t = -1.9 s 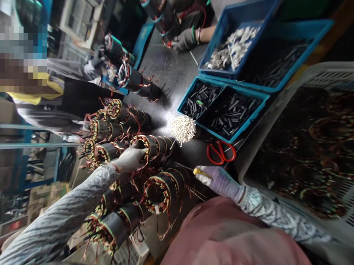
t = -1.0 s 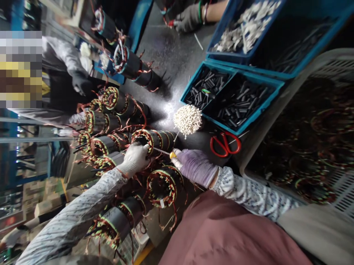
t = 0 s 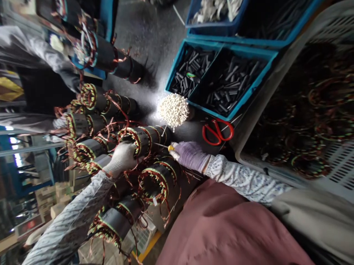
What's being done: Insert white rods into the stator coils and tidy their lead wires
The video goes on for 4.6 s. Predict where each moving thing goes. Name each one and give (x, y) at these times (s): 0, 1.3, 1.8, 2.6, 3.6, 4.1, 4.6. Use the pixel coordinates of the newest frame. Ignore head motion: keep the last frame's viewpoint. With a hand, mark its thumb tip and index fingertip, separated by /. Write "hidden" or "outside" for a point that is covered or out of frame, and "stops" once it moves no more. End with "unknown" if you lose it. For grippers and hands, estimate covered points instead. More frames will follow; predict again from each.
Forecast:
yellow-handled awl: (170, 148) (185, 146) (171, 143) (180, 140) (190, 138) (179, 131) (179, 131)
left hand: (143, 156)/(138, 149) (139, 159)/(140, 151) (145, 159)/(137, 152) (144, 157)/(138, 152) (146, 143)/(147, 139) (131, 212)/(148, 204) (159, 197)/(160, 188)
right hand: (171, 149)/(173, 147) (186, 148)/(187, 148) (169, 145)/(171, 146) (180, 141)/(183, 141) (193, 145)/(190, 137) (187, 171)/(182, 169) (185, 161)/(180, 159)

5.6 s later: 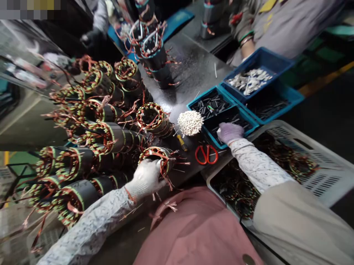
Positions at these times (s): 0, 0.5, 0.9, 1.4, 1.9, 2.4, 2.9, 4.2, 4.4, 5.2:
copper-wound stator: (154, 163) (153, 163) (154, 162) (153, 162) (151, 163) (151, 167) (147, 171) (148, 172) (147, 173) (143, 171)
black insulating sleeve: hidden (172, 162) (169, 161) hidden hidden hidden hidden (164, 174) stops
left hand: (166, 177)/(162, 169) (165, 179)/(162, 169) (164, 178)/(161, 168) (164, 179)/(162, 167) (162, 178)/(162, 168) (162, 180)/(157, 177) (158, 186)/(157, 176) (155, 186)/(156, 178) (154, 187)/(156, 178) (152, 186)/(154, 179)
right hand: (223, 129)/(223, 130) (173, 165)/(172, 161) (170, 162)/(166, 159) (166, 165)/(162, 156) (172, 157)/(168, 152) (217, 140)/(218, 140) (223, 134)/(223, 133) (168, 159)/(166, 157) (170, 161)/(166, 156) (166, 160)/(168, 165)

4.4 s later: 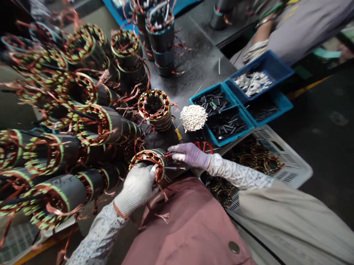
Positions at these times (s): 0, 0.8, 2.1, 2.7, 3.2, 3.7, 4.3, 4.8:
left hand: (155, 182)/(156, 172) (152, 180)/(153, 173) (148, 182)/(149, 176) (144, 184)/(154, 175) (148, 182)/(153, 174) (150, 181)/(148, 177) (153, 182)/(150, 175) (152, 181)/(148, 177)
right hand: (173, 155)/(168, 149) (168, 154)/(170, 159) (175, 151)/(172, 152) (173, 159)/(169, 158) (172, 157)/(174, 161) (166, 159)/(166, 160) (215, 126)/(215, 126) (176, 157)/(180, 160)

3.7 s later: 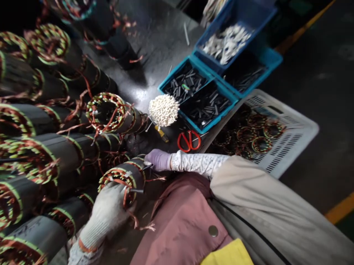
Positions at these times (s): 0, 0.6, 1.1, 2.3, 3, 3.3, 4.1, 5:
copper-wound stator: (119, 186) (121, 185) (120, 185) (121, 187) (121, 186) (122, 187) (121, 187) (122, 193)
left hand: (132, 198)/(131, 193) (134, 199)/(132, 191) (134, 198)/(131, 194) (135, 197)/(132, 195) (137, 197)/(134, 192) (136, 197)/(135, 191) (136, 197)/(134, 192) (121, 187)/(120, 191)
right hand: (147, 167)/(149, 168) (193, 114)/(194, 114) (161, 159)/(166, 162) (163, 160)/(162, 159) (162, 163)/(164, 163) (160, 162)/(162, 162) (159, 163)/(157, 164) (141, 192)/(127, 179)

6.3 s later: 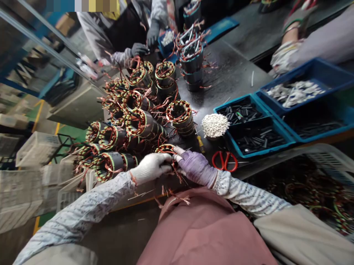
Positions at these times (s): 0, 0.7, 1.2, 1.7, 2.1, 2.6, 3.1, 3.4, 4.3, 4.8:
copper-wound stator: (167, 158) (167, 158) (167, 158) (167, 158) (165, 158) (166, 158) (167, 159) (164, 161) (153, 153) (153, 153)
left hand: (169, 170)/(172, 163) (168, 172)/(173, 161) (166, 170)/(164, 173) (165, 169)/(169, 162) (169, 174)/(171, 166) (166, 169)/(165, 172) (172, 176)/(173, 176) (170, 172)/(174, 170) (173, 167)/(176, 161) (184, 170)/(182, 175)
right hand: (177, 166)/(172, 155) (177, 169)/(172, 155) (177, 170)/(172, 156) (177, 169)/(173, 155) (177, 169)/(173, 155) (177, 169)/(172, 155) (168, 153)/(163, 148) (159, 146)/(154, 144) (181, 169)/(177, 158) (182, 169)/(182, 162)

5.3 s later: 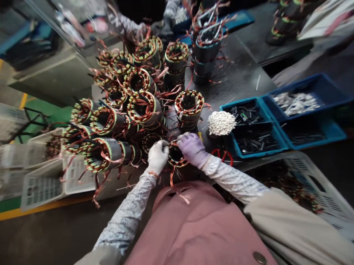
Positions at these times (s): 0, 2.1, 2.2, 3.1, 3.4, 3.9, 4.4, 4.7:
copper-wound stator: (178, 152) (150, 142) stops
left hand: (166, 147)/(167, 145) (188, 156)/(187, 161) (189, 165)/(186, 166) (158, 151)/(159, 150) (171, 162)/(173, 161) (180, 157)/(178, 146) (192, 155)/(190, 158) (192, 165)/(191, 162)
right hand: (177, 145)/(176, 145) (188, 161)/(187, 141) unknown

